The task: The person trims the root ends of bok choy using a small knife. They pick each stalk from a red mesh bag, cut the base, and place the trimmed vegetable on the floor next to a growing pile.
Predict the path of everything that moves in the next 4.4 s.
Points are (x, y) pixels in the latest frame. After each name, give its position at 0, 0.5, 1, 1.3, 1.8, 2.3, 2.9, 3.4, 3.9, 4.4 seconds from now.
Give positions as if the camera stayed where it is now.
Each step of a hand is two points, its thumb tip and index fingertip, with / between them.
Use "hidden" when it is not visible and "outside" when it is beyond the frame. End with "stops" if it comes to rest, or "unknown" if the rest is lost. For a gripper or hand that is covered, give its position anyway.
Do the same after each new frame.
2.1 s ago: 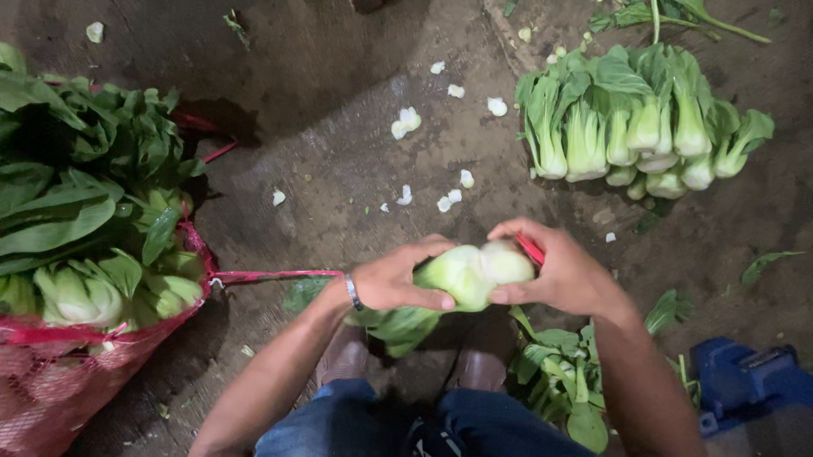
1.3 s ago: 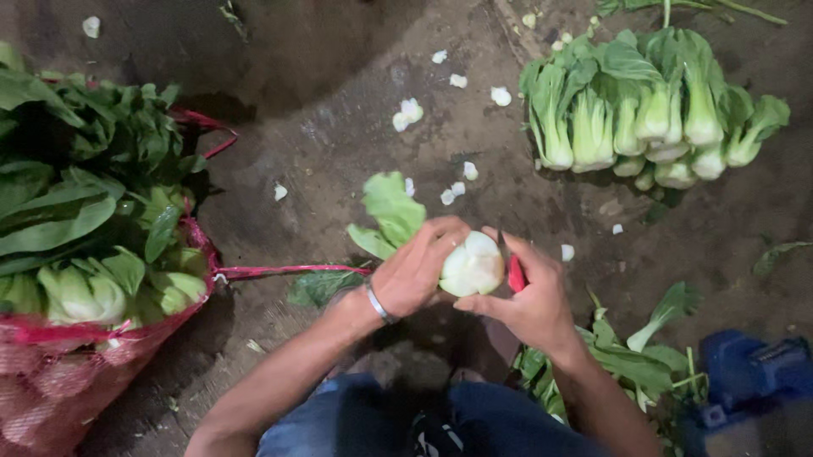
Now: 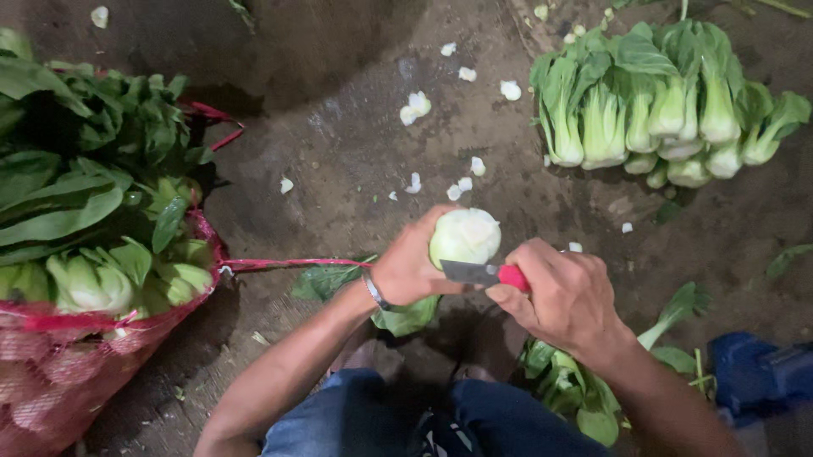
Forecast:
small red-handled knife: (493, 274) (492, 282) (510, 275) (528, 246) (524, 266) (619, 303) (492, 280) (608, 132) (608, 152) (560, 213)
large bok choy: (455, 248) (460, 262) (458, 271) (455, 275) (468, 300) (465, 280) (450, 289) (593, 83) (580, 88) (580, 88)
left hand: (473, 287)/(468, 216) (463, 304)/(478, 239) (455, 312)/(477, 246) (454, 317)/(472, 249) (463, 334)/(483, 278) (468, 323)/(476, 251) (468, 320)/(449, 239) (427, 246)/(398, 192) (285, 259)/(252, 213) (40, 221)/outside
right hand: (495, 292)/(520, 276) (487, 294)/(527, 278) (502, 291)/(543, 277) (526, 265)/(567, 264) (498, 287)/(503, 269) (563, 311)/(573, 288) (465, 292)/(466, 270) (570, 140)/(627, 120) (572, 156)/(639, 136) (528, 207)/(572, 189)

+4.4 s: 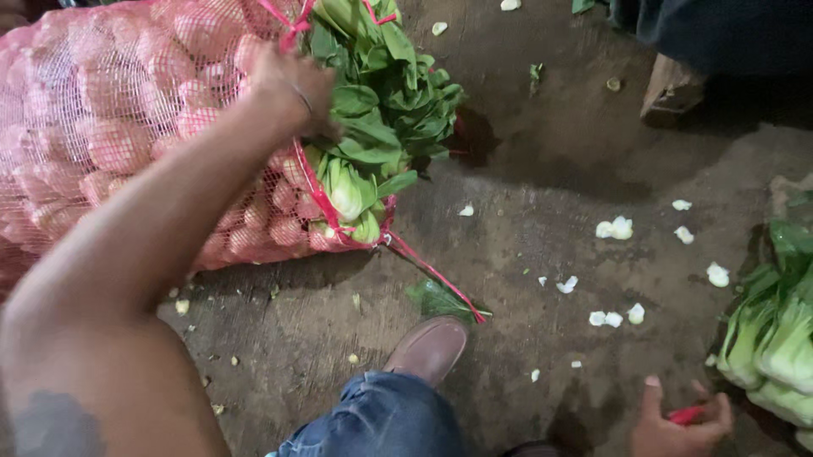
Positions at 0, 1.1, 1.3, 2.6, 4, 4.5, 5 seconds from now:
small red-handled knife: (689, 415) (634, 400) (659, 432) (619, 399) (653, 396) (681, 438) outside
thick-stemmed bok choy: hidden (468, 79) (589, 164) (597, 349) (566, 399) (604, 365) (689, 390)
left hand: (333, 130)/(316, 82) (444, 133)/(472, 83) (525, 194)/(564, 128) (587, 389)/(619, 329) (597, 358)/(618, 335) (593, 401)/(652, 329) (578, 375)/(585, 326)
right hand: (654, 383)/(717, 404) (608, 385)/(642, 384) (637, 400)/(664, 397) (605, 406)/(642, 420) (641, 381)/(624, 358) (619, 421)/(652, 384) outside

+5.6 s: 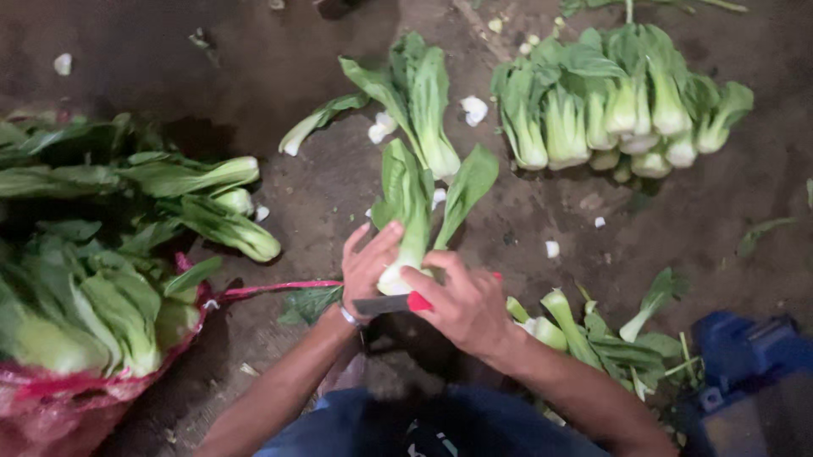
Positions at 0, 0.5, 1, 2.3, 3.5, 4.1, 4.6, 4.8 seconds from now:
small red-handled knife: (409, 302) (464, 247) (462, 258) (587, 204) (578, 246) (498, 247) (476, 287) (467, 284)
large bok choy: (426, 117) (426, 117) (426, 117) (460, 107) (486, 118) stops
thick-stemmed bok choy: (413, 228) (414, 250) (414, 263) (550, 108) stops
slender bok choy: (232, 228) (232, 228) (232, 228) (232, 228) (232, 228) (282, 227) (418, 258) (424, 268)
left hand: (415, 279)/(402, 254) (433, 280)/(407, 227) (423, 282)/(428, 238) (497, 162)/(452, 125) (485, 349)/(504, 308) (299, 229)/(303, 209) (438, 294)/(442, 230) (434, 289)/(440, 241)
right hand: (413, 301)/(407, 270) (422, 282)/(438, 225) (420, 304)/(446, 245) (551, 191)/(600, 179) (545, 227)/(569, 215) (479, 241)/(478, 224) (465, 295)/(471, 276) (457, 294)/(470, 276)

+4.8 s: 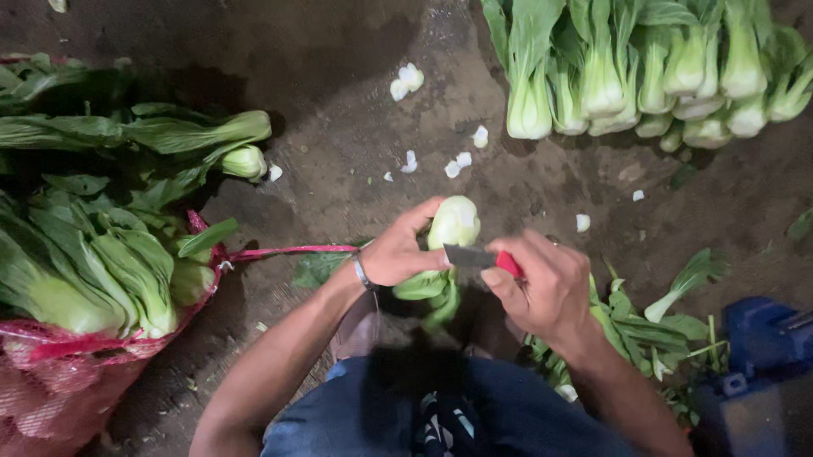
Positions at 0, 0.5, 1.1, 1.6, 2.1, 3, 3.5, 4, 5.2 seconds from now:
small red-handled knife: (494, 260) (484, 267) (482, 271) (567, 217) (511, 250) (617, 280) (481, 263) (490, 265) (654, 102)
slender bok choy: (448, 241) (456, 247) (452, 254) (449, 269) (456, 246) (410, 223) (452, 263) (463, 264) (628, 48)
left hand: (456, 262)/(465, 211) (471, 297)/(470, 229) (459, 298)/(472, 230) (472, 313)/(476, 261) (479, 304)/(469, 225) (430, 234)/(432, 195) (461, 280)/(472, 266) (469, 286)/(484, 255) (344, 181)/(313, 148)
right hand: (484, 271)/(498, 251) (471, 276)/(495, 263) (465, 283)/(499, 270) (547, 216)/(564, 215) (458, 272)/(488, 231) (571, 293)/(599, 258) (475, 267)/(498, 242) (481, 278)/(510, 260) (636, 101)/(669, 76)

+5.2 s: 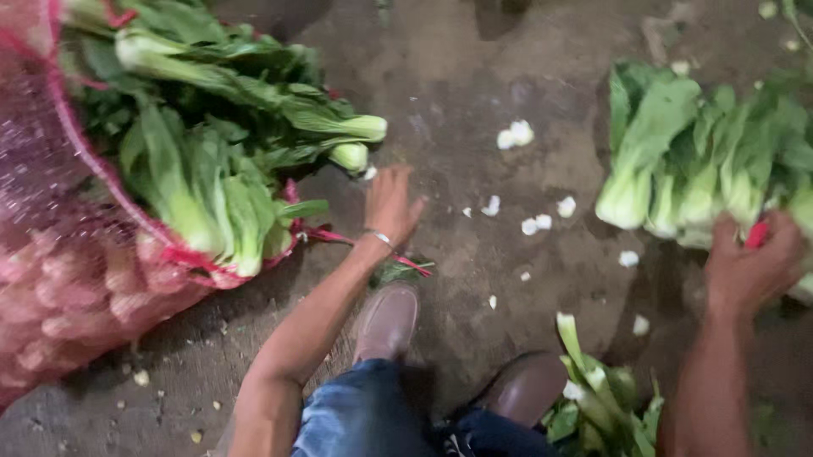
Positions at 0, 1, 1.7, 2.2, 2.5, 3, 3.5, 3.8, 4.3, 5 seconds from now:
small red-handled knife: (757, 235) (536, 285) (543, 299) (594, 319) (567, 304) outside outside (748, 210) (676, 253) (568, 282)
slender bok choy: (747, 175) (770, 184) stops
small bok choy: (346, 156) (508, 251) (500, 280) (491, 287) (509, 311) outside outside (768, 141) hidden hidden
long-leafed bok choy: (340, 126) (340, 126) (340, 126) (340, 126) (340, 126) (340, 126) (340, 126) (340, 126) (340, 126) (471, 186)
left hand: (425, 201)/(411, 164) (497, 281)/(523, 236) (502, 304)/(518, 271) (501, 323)/(510, 272) (502, 351)/(515, 277) (462, 302)/(466, 262) (453, 290)/(453, 255) (450, 289)/(442, 259) (418, 211)/(422, 177) (460, 205)/(468, 164)
right hand: (737, 227)/(782, 215) (517, 287)/(547, 288) (526, 306)/(562, 312) (545, 322)/(577, 290) (523, 308)/(539, 278) outside outside (726, 193)/(790, 191) (644, 243)/(680, 231) (546, 277)/(563, 262)

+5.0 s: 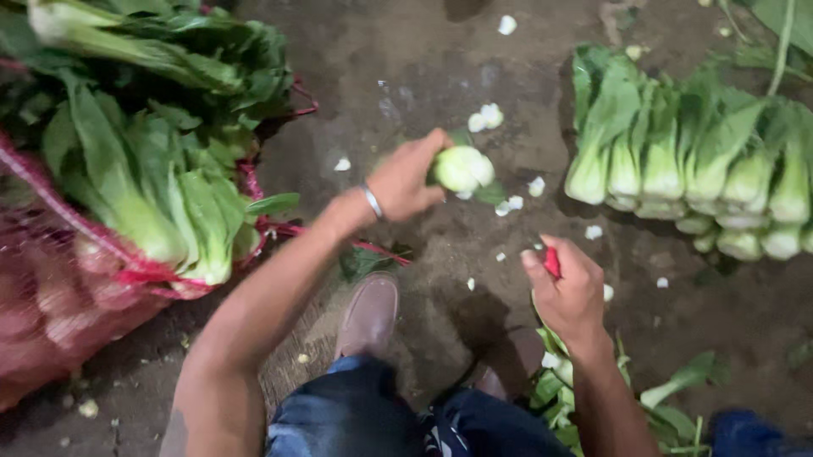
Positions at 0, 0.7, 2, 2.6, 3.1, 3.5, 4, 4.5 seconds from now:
small red-handled knife: (550, 259) (511, 297) (545, 292) (563, 268) (571, 283) (517, 295) (513, 295) (558, 273)
long-leafed bok choy: (462, 170) (482, 260) (479, 265) (490, 271) (471, 275) (478, 268) (485, 275) (485, 293)
left hand: (439, 191)/(445, 148) (467, 280)/(492, 246) (475, 298)/(492, 251) (495, 274)/(496, 240) (473, 272)/(492, 257) (483, 295)/(499, 264) (488, 308)/(506, 268) (482, 323)/(503, 283)
right hand: (529, 256)/(543, 240) (497, 303)/(526, 299) (505, 303)/(524, 299) (522, 266)/(522, 247) (539, 303)/(536, 293) (515, 296)/(525, 293) (499, 304)/(532, 301) (540, 282)/(564, 291)

